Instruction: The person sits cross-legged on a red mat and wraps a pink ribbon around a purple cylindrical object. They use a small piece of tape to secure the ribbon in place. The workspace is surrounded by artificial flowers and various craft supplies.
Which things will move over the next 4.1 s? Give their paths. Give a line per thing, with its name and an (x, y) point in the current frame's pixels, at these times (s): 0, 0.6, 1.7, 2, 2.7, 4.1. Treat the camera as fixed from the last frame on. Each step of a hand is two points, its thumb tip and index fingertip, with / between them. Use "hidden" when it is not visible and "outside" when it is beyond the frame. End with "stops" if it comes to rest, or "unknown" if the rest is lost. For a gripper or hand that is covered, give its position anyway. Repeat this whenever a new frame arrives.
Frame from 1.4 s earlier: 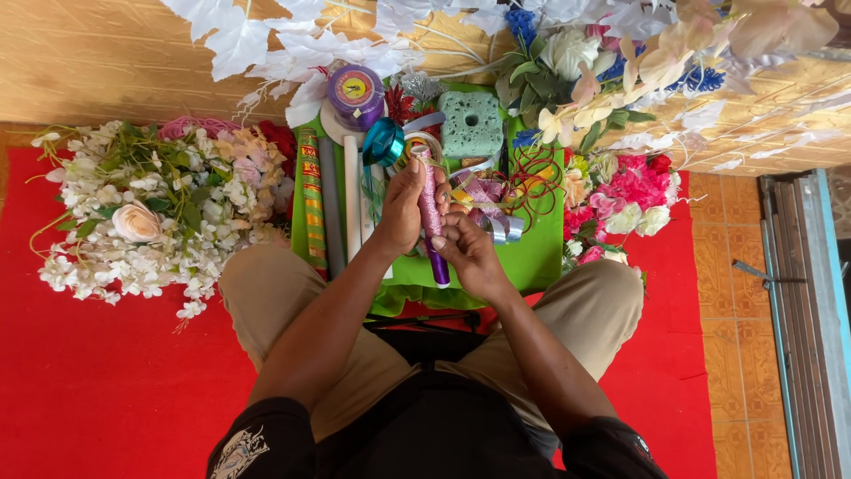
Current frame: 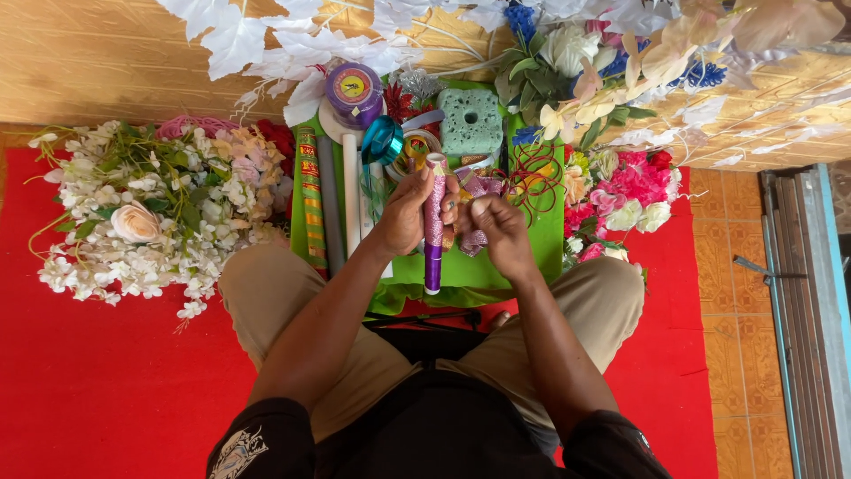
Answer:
purple cylindrical tube: (433, 224) (442, 229) (423, 208) (396, 162) (457, 219) (448, 233)
pink glitter ribbon: (472, 237) (473, 236) (473, 199) (430, 224) (463, 202) (474, 232)
left hand: (428, 164)/(460, 185) (450, 182)/(468, 204) (411, 161)/(433, 168) (371, 147)/(398, 137) (444, 177)/(455, 196) (444, 170)/(467, 193)
right hand: (475, 206)/(464, 210) (469, 193)/(471, 198) (482, 190)/(485, 192) (443, 254)/(439, 256) (454, 191)/(457, 189) (477, 180)/(466, 188)

